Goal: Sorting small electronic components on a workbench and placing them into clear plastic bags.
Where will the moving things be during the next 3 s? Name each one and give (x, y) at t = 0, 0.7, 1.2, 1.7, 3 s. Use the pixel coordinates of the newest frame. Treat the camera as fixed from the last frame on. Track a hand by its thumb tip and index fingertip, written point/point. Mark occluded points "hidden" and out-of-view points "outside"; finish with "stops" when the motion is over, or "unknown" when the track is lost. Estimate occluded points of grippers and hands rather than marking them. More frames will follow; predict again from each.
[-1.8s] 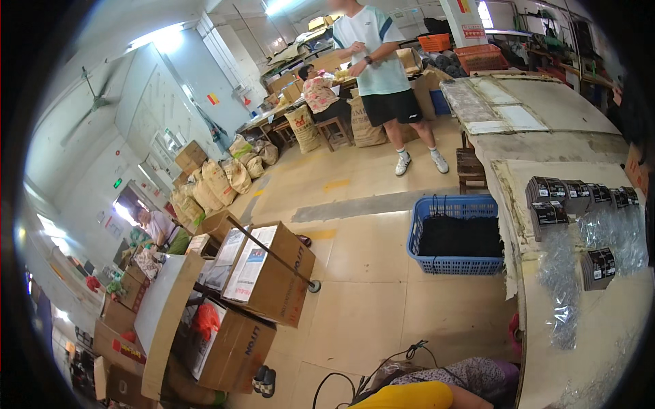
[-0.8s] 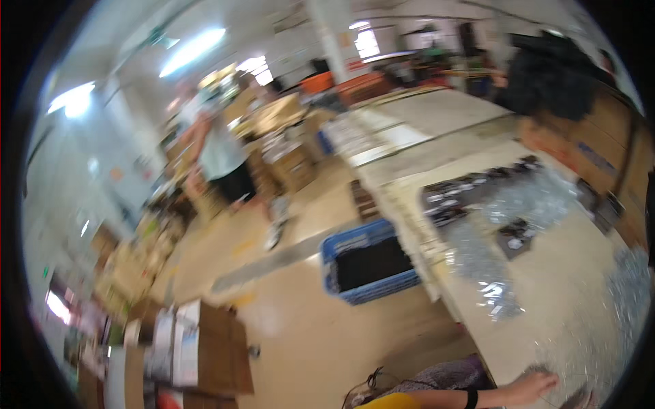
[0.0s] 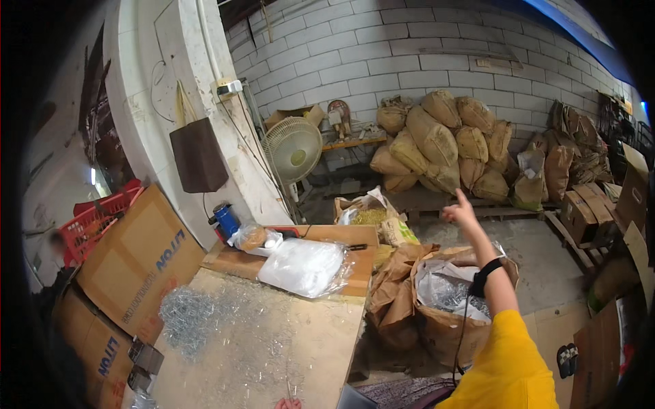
left hand: (291, 404)/(284, 401) (294, 388)/(285, 386) (292, 383)/(276, 380) (289, 383)/(281, 380) (283, 382)/(278, 378)
right hand: (444, 209)/(457, 189) (188, 300)/(185, 289) (199, 354)/(192, 344) (230, 364)/(222, 355) (267, 388)/(260, 384)

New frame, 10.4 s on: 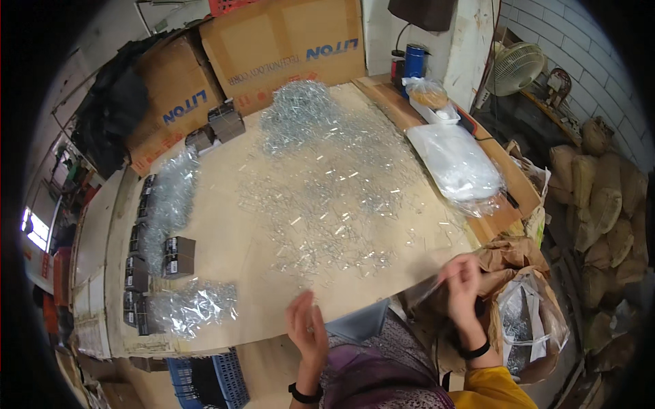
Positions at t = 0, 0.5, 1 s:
small clear plastic bag: (425, 292) (367, 344) (349, 350)
left hand: (319, 312)/(312, 296) (344, 344)/(345, 335) (319, 350)/(318, 345)
right hand: (452, 264)/(451, 266) (389, 339)/(388, 334) (385, 346)/(381, 342)

